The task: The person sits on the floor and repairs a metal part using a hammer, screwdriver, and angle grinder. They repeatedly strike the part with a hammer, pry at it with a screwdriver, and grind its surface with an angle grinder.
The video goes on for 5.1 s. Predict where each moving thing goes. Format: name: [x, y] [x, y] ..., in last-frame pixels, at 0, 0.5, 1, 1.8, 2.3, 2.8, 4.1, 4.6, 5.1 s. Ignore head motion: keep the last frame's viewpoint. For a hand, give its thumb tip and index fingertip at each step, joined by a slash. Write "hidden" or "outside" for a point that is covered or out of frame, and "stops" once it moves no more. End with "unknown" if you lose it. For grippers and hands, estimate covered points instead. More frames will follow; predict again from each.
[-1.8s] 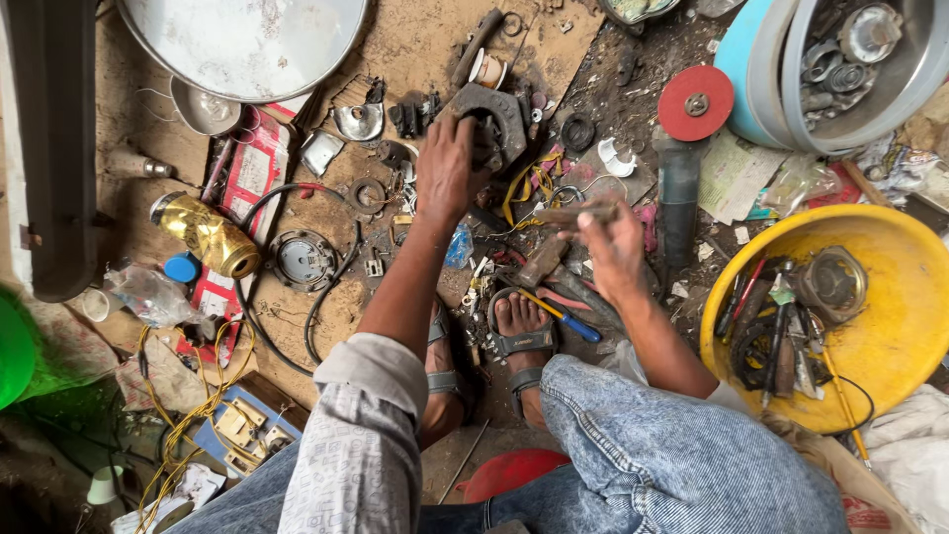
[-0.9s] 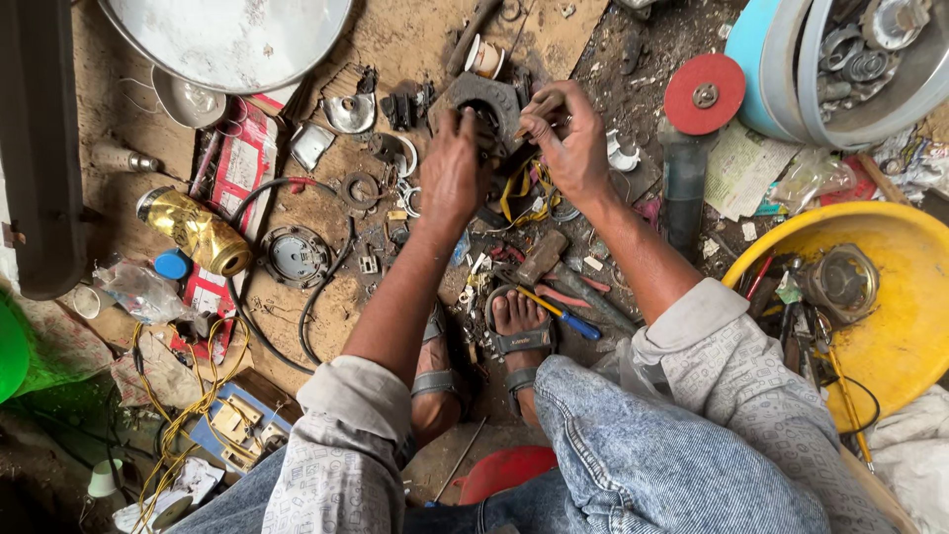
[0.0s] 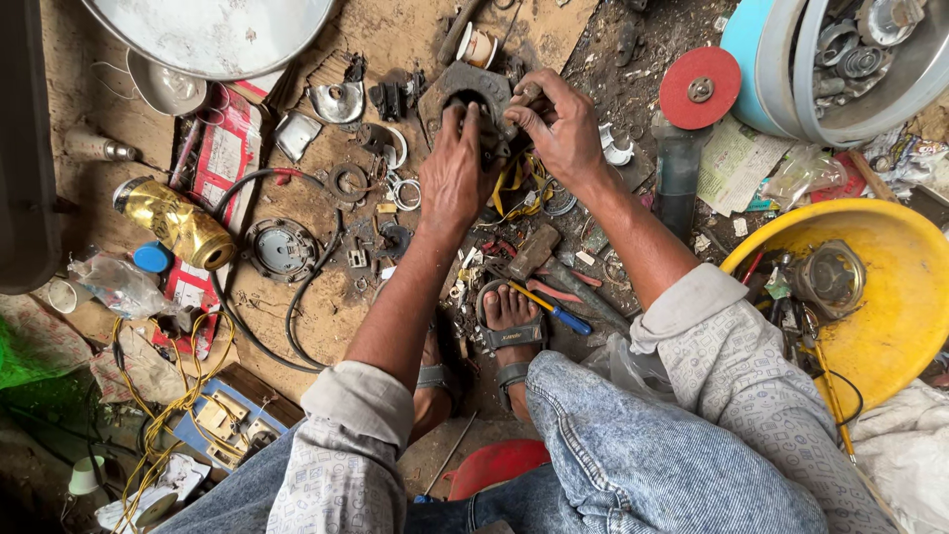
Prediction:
rusty metal chisel: [520, 101] [518, 104] [522, 110] [498, 105] [485, 109] [489, 113] hidden hidden hidden
hammer with grey handle: [564, 276] [564, 276] [564, 276] [564, 276] [564, 276] [557, 276] [559, 142] [564, 143] [559, 153]
left hand: [505, 165]/[469, 98] [521, 175]/[470, 97] [524, 164]/[479, 92] [511, 127]/[504, 86] [501, 126]/[496, 115] [497, 133]/[493, 120] [492, 133]/[492, 125] [482, 147]/[476, 120] [489, 161]/[491, 136]
right hand: [505, 112]/[516, 93] [496, 125]/[512, 102] [501, 130]/[517, 106] [516, 126]/[507, 108] [563, 153]/[558, 149] [547, 289]/[561, 267] [561, 188]/[569, 122] [558, 189]/[561, 120] [558, 197]/[560, 134]

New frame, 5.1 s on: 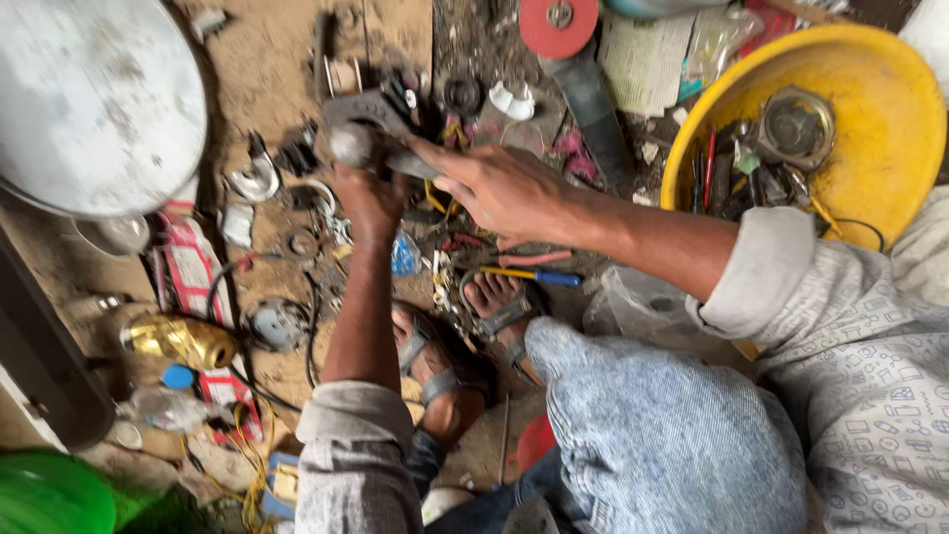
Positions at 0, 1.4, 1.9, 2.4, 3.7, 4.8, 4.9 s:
rusty metal chisel: hidden [347, 153] [395, 242] [385, 274] [302, 165] [407, 182] [436, 167]
small metal motor part with bracket: hidden [369, 162] [424, 216] [454, 236] [374, 148] [355, 151] [355, 151]
hammer with grey handle: [396, 154] [521, 233] hidden hidden [550, 230] stops
left hand: [397, 170]/[385, 148] [351, 157]/[357, 146] [383, 261]/[403, 224] [384, 287]/[391, 244] [297, 157]/[288, 151] [417, 190]/[398, 183] [413, 187]/[381, 171]
right hand: [432, 186]/[401, 131] [542, 249]/[531, 218] [448, 244]/[443, 178] [482, 258]/[471, 193] [376, 135]/[355, 122] [423, 206]/[399, 173] [435, 192]/[422, 165]

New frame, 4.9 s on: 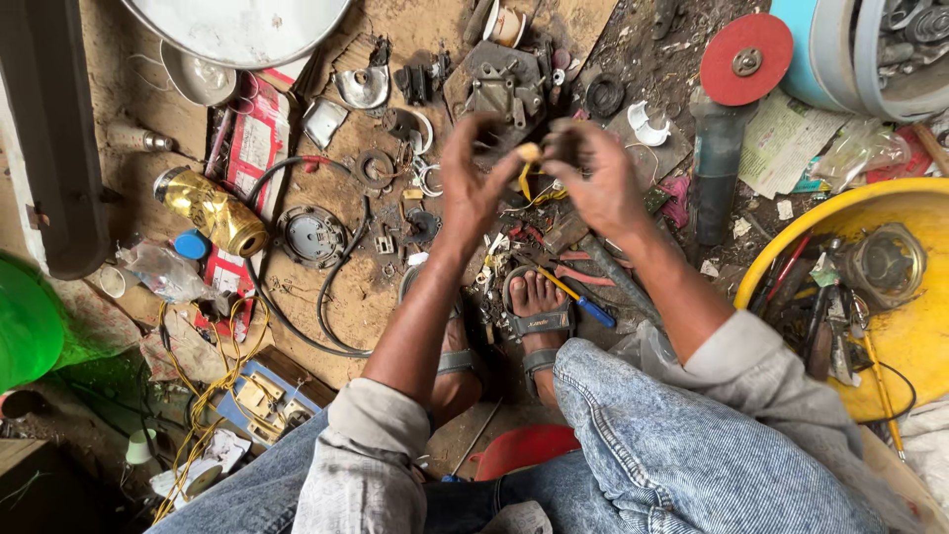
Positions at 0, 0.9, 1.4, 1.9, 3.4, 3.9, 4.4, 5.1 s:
rusty metal chisel: [560, 144] [591, 121] [554, 58] [589, 69] [542, 80] [541, 76] [544, 80] [549, 81]
small metal motor part with bracket: [501, 92] [488, 102] [487, 92] [496, 107] [493, 111] [501, 110] stops
left hand: [526, 151]/[505, 119] [517, 131]/[471, 67] [541, 119]/[443, 59] [510, 147]/[473, 68] [519, 136]/[459, 78] [512, 134]/[467, 89] [517, 137]/[462, 85] [523, 138]/[465, 83]
right hand: [544, 166]/[549, 135] [575, 125]/[585, 114] [547, 47]/[555, 40] [588, 65]/[596, 59] [530, 84]/[544, 65] [530, 81]/[542, 67] [534, 80]/[546, 66] [540, 83]/[554, 68]

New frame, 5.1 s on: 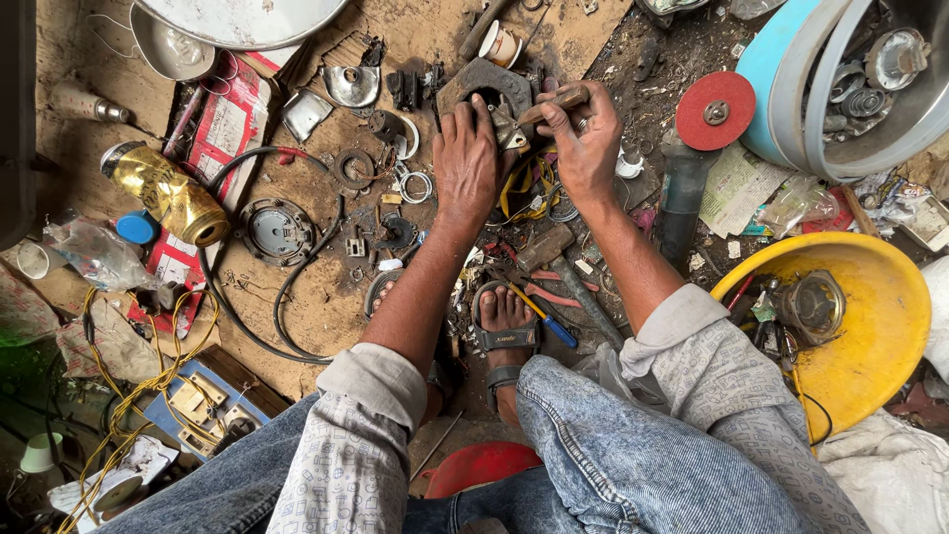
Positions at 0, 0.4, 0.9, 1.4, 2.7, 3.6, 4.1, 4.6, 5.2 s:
rusty metal chisel: [553, 104] [548, 103] [537, 110] [577, 190] [570, 92] [560, 87] [560, 86] [567, 82] [570, 88]
small metal motor part with bracket: [507, 131] [506, 130] [501, 129] [507, 208] [499, 114] [514, 118] [523, 114] hidden hidden
left hand: [518, 155]/[471, 96] [518, 159]/[474, 92] [513, 158]/[473, 78] [521, 223]/[489, 165] [526, 137]/[485, 86] [538, 154]/[497, 82] [558, 133]/[517, 48] [555, 117]/[545, 73] [554, 113]/[547, 79]
right hand: [545, 104]/[558, 93] [539, 104]/[552, 93] [532, 111]/[543, 100] [585, 190]/[586, 177] [571, 92]/[577, 77] [555, 87]/[569, 74] [554, 87]/[568, 74] [550, 88]/[565, 76] [557, 94]/[566, 81]

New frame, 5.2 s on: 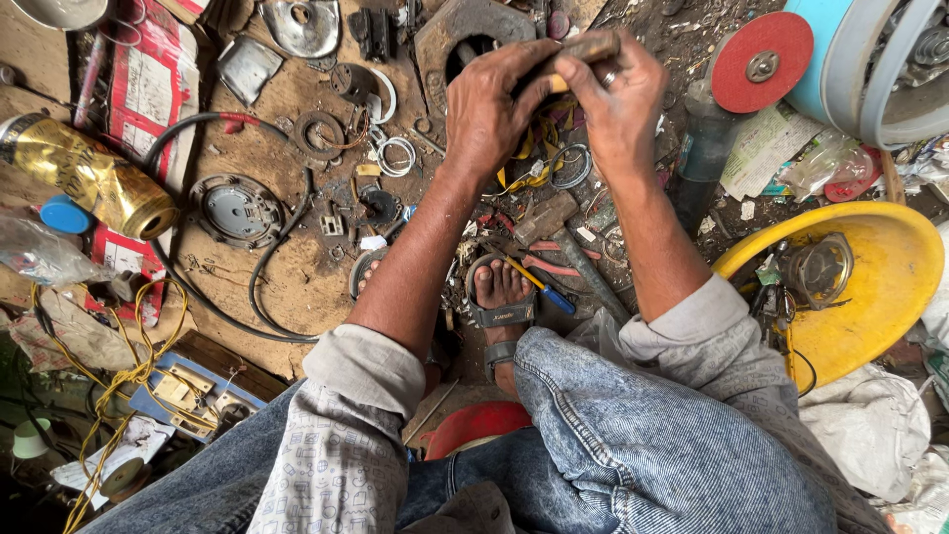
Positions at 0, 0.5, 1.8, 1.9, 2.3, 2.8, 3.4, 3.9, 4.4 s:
rusty metal chisel: [580, 52] [573, 66] [558, 78] [550, 82] [548, 87] [546, 90] [543, 54] [475, 17] [366, 142]
hammer with grey handle: [574, 252] [575, 252] [669, 131] [686, 127] [657, 139] [635, 165] [660, 150] [588, 254] [597, 230]
left hand: [559, 82]/[551, 38] [554, 85]/[548, 45] [539, 96]/[540, 57] [531, 100]/[533, 63] [523, 99]/[527, 62] [525, 97]/[530, 65] [519, 89]/[520, 53] [488, 43]/[479, 4] [372, 165]/[359, 148]
right hand: [565, 63]/[575, 42] [561, 266]/[587, 243] [656, 162]/[644, 140] [679, 166]/[660, 142] [651, 170]/[633, 162] [623, 182]/[611, 177] [639, 188]/[621, 184] [584, 268]/[592, 246] [581, 245]/[591, 223]

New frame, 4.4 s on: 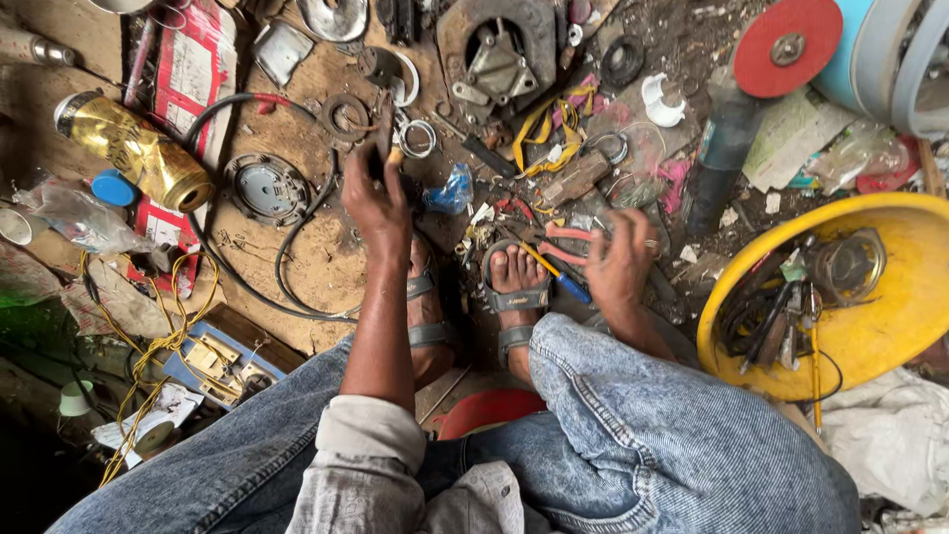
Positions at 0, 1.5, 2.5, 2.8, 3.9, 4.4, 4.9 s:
rusty metal chisel: [384, 131] hidden [407, 259] stops
small metal motor part with bracket: [497, 71] [444, 324] outside outside outside [459, 466] [461, 493]
hammer with grey handle: [605, 217] outside stops
yellow screwdriver with blue handle: [556, 271] outside outside outside [663, 514] [635, 527] [637, 512]
left hand: [389, 154]/[378, 138] [393, 297]/[405, 268] outside/[423, 471] outside/[429, 468] outside/[459, 450] [431, 455]/[453, 384] [434, 499]/[463, 403]
right hand: [592, 239]/[602, 215] [809, 525]/[802, 449] [724, 531]/[703, 481] [724, 527]/[705, 475] [698, 487]/[664, 446] [677, 475]/[647, 440] [676, 474]/[637, 418]

